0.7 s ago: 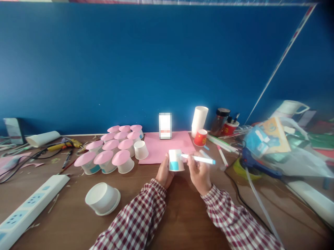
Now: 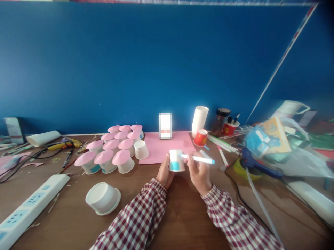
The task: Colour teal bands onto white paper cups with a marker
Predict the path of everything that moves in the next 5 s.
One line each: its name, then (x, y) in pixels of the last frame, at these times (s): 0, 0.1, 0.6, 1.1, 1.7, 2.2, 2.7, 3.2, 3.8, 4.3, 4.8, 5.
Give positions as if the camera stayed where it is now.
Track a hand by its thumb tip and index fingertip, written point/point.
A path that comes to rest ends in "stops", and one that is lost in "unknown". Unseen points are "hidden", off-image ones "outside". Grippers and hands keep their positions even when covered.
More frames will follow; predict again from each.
white paper cup with teal patch: (176, 160) (176, 160) (176, 160) (176, 160) (176, 160) (175, 160) (174, 158) (170, 155) (174, 152) stops
white marker with teal end: (198, 158) (198, 158) (198, 159) (198, 159) (197, 159) (198, 158) (200, 161) (192, 164) (196, 160) (197, 159) (202, 156) (200, 159)
left hand: (169, 152)/(181, 152) (169, 152)/(181, 152) (169, 151)/(180, 152) (169, 152)/(180, 153) (168, 152)/(180, 152) (168, 152)/(180, 151) (166, 151)/(178, 152) (163, 152)/(170, 152) (168, 151)/(174, 149) (175, 155)/(179, 152) stops
right hand: (189, 156)/(187, 158) (189, 156)/(187, 158) (189, 157)/(187, 158) (189, 157)/(186, 160) (188, 157)/(186, 159) (189, 157)/(187, 159) (192, 156)/(189, 152) (183, 160)/(182, 155) (188, 155)/(187, 152) (191, 153)/(186, 151) (193, 153)/(189, 148) (191, 155)/(187, 150)

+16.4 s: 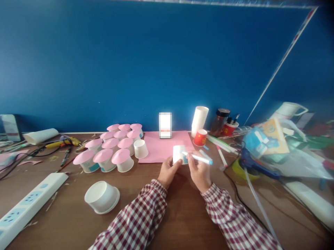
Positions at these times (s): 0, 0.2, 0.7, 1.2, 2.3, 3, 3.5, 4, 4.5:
white paper cup with teal patch: (180, 154) (180, 154) (179, 154) (179, 154) (174, 150) (177, 149) (172, 152) (179, 147) (172, 152)
white marker with teal end: (198, 158) (198, 158) (197, 159) (197, 159) (198, 159) (193, 163) (189, 164) (195, 158) (186, 163)
left hand: (182, 159)/(183, 156) (182, 159)/(183, 156) (182, 159)/(183, 157) (181, 159)/(182, 156) (170, 154)/(175, 152) (181, 161)/(180, 156) (174, 158)/(175, 157) (174, 160)/(169, 160) (175, 162)/(175, 158)
right hand: (190, 154)/(186, 154) (190, 154)/(186, 155) (188, 156)/(185, 155) (189, 155)/(186, 155) (192, 153)/(190, 149) (187, 158)/(186, 152) (184, 160)/(183, 154) (189, 154)/(189, 149) (182, 160)/(179, 155)

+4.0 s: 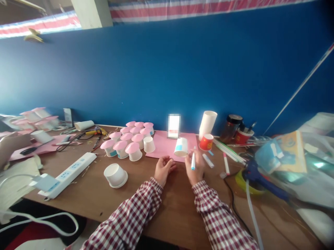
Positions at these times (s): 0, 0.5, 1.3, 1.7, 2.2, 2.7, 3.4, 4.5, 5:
white paper cup with teal patch: (181, 147) (172, 151) (180, 149) (172, 152) (170, 154) stops
white marker with teal end: (194, 160) (184, 163) (192, 160) (188, 163) (183, 165) (182, 165) (181, 165) (188, 161) (187, 161)
left hand: (175, 159)/(171, 157) (173, 159)/(175, 157) (169, 153)/(173, 160) (161, 147)/(174, 149) (167, 149)/(174, 151) (167, 150)/(173, 152) (167, 150)/(173, 151) (170, 153)/(175, 154) (170, 153)/(175, 154)
right hand: (189, 155)/(190, 151) (181, 159)/(179, 155) (187, 155)/(187, 151) (181, 158)/(182, 155) (178, 160)/(177, 157) (178, 160)/(176, 157) (176, 161)/(175, 157) (180, 160)/(179, 162) (180, 160)/(179, 163)

